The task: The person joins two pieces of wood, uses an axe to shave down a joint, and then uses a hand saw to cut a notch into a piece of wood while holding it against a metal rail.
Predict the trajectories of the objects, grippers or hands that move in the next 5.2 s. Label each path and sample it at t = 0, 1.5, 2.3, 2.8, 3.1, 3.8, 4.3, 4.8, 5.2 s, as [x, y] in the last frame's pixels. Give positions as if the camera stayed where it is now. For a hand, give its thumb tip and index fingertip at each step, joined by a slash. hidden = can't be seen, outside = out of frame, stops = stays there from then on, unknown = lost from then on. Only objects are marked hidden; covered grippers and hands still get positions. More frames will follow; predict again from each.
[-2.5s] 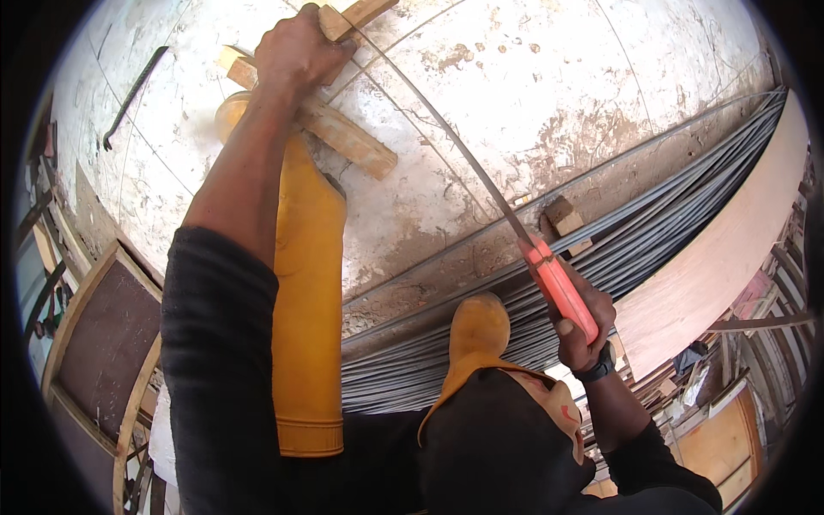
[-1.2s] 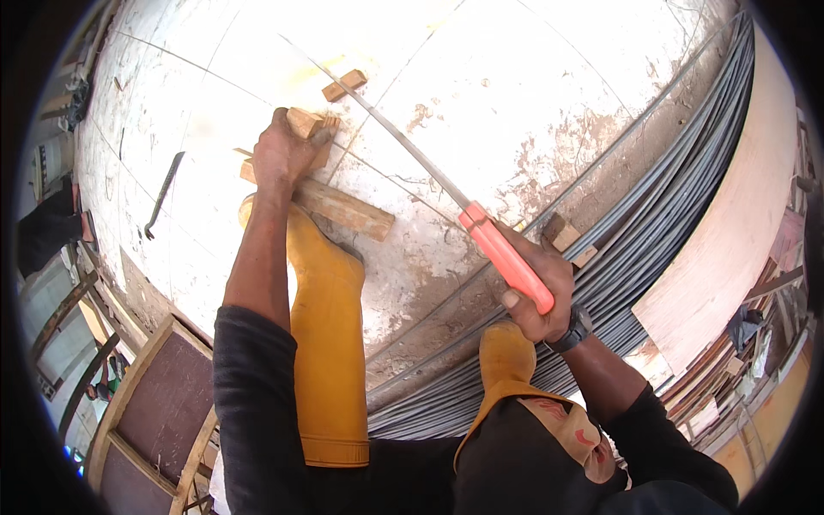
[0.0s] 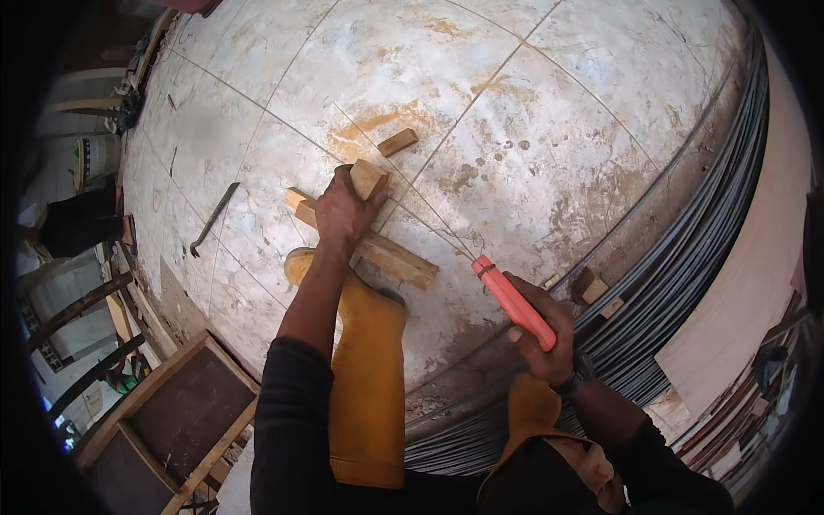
hand saw with orange handle: [470, 254] [516, 235] [500, 228] [489, 232] [485, 238] [449, 287] [445, 308] [421, 303] [426, 315]
wooden block being notched: [368, 180] [366, 216] [378, 188] [367, 208] [372, 191] [373, 199] [367, 206] [368, 222] [357, 225]
left hand: [386, 191]/[350, 173] [369, 228]/[334, 186] [388, 213]/[352, 188] [377, 230]/[344, 209] [387, 213]/[350, 193] [380, 224]/[349, 210] [376, 226]/[349, 213] [388, 236]/[349, 222] [362, 245]/[339, 230]
right hand: [511, 333]/[511, 276] [556, 323]/[561, 270] [546, 313]/[543, 261] [533, 311]/[534, 263] [522, 313]/[528, 265] [505, 368]/[502, 315] [494, 394]/[503, 342] [464, 383]/[482, 320] [468, 387]/[474, 333]

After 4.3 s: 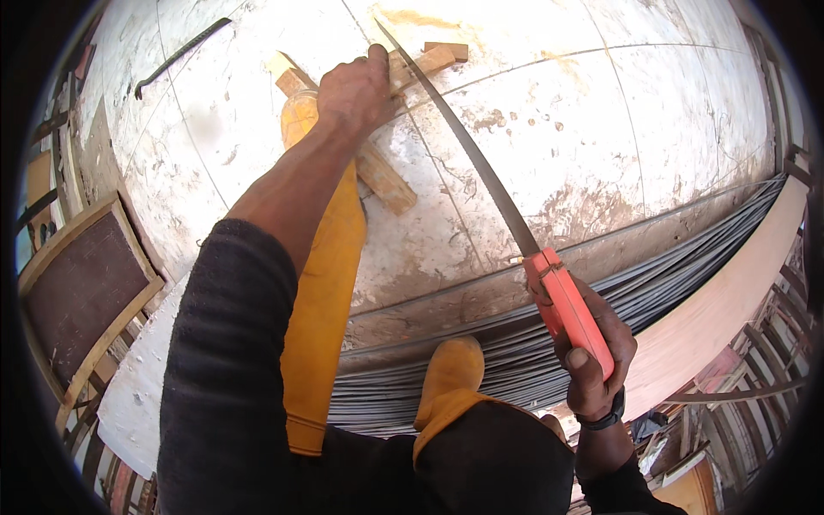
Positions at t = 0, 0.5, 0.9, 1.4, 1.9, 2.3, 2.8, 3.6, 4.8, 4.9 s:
hand saw with orange handle: [515, 221] [490, 202] [470, 222] [485, 206] [475, 202] [447, 146] [452, 161] [504, 237] [507, 233] [511, 238]
wooden block being notched: [403, 71] [400, 86] [382, 83] [392, 76] [393, 86] [397, 77] [399, 85] [412, 85] [403, 79] [396, 68]
left hand: [399, 98]/[374, 68] [417, 112]/[372, 76] [375, 110]/[353, 80] [392, 106]/[363, 78] [384, 106]/[371, 80] [391, 108]/[371, 82] [401, 110]/[377, 81] [412, 109]/[390, 77] [400, 97]/[375, 66] [398, 94]/[375, 63]
right hand: [571, 349]/[568, 288] [553, 329]/[550, 254] [508, 335]/[523, 267] [536, 315]/[537, 251] [528, 299]/[523, 244] [494, 249]/[496, 187] [500, 259]/[499, 206] [535, 316]/[538, 262] [544, 326]/[546, 273] [554, 336]/[553, 277]

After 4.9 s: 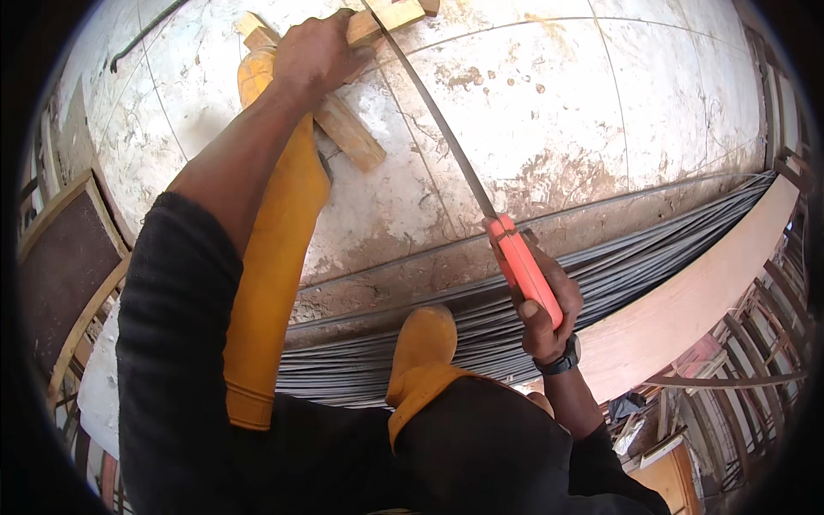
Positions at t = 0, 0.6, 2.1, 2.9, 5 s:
hand saw with orange handle: [480, 196] [469, 177] [495, 224] [460, 127] [497, 204]
wooden block being notched: [368, 24] [370, 35] [397, 45] [394, 40] [388, 29]
left hand: [368, 49]/[348, 19] [366, 57]/[344, 24] [382, 65]/[370, 30] [386, 67]/[374, 31] [383, 64]/[366, 30]
right hand: [526, 305]/[527, 242] [517, 281]/[511, 234] [535, 308]/[530, 251] [504, 225]/[499, 185] [534, 293]/[527, 245]

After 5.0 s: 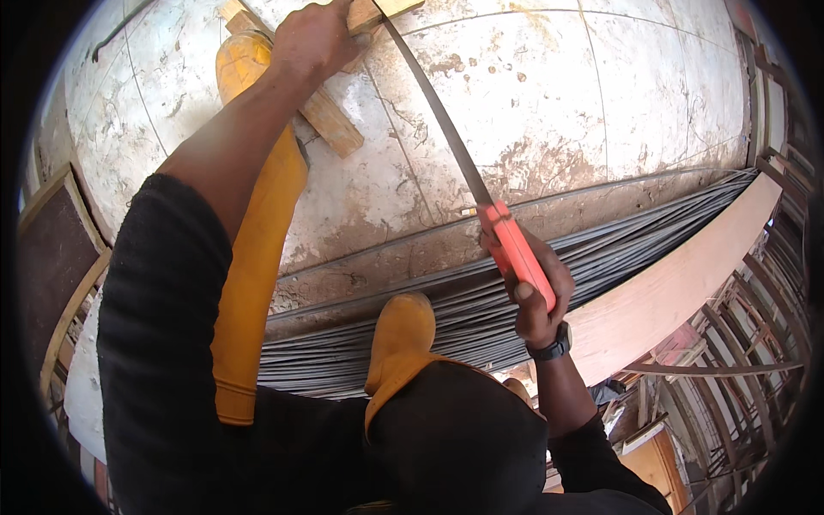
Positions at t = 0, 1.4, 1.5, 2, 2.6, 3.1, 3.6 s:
hand saw with orange handle: [476, 185] [495, 221] [493, 183] [470, 144] [476, 183] [486, 178] [572, 166]
wooden block being notched: [366, 13] [377, 27] [369, 23] [374, 18] [374, 23] [366, 14] hidden
left hand: [360, 48]/[343, 14] [368, 47]/[349, 18] [375, 44]/[351, 16] [374, 42]/[355, 12] [379, 42]/[356, 16] [377, 22]/outside unknown
right hand: [517, 279]/[508, 229] [531, 300]/[530, 249] [529, 287]/[530, 234] [506, 253]/[505, 202] [520, 285]/[512, 235] [520, 280]/[523, 220] [501, 309]/[542, 255]

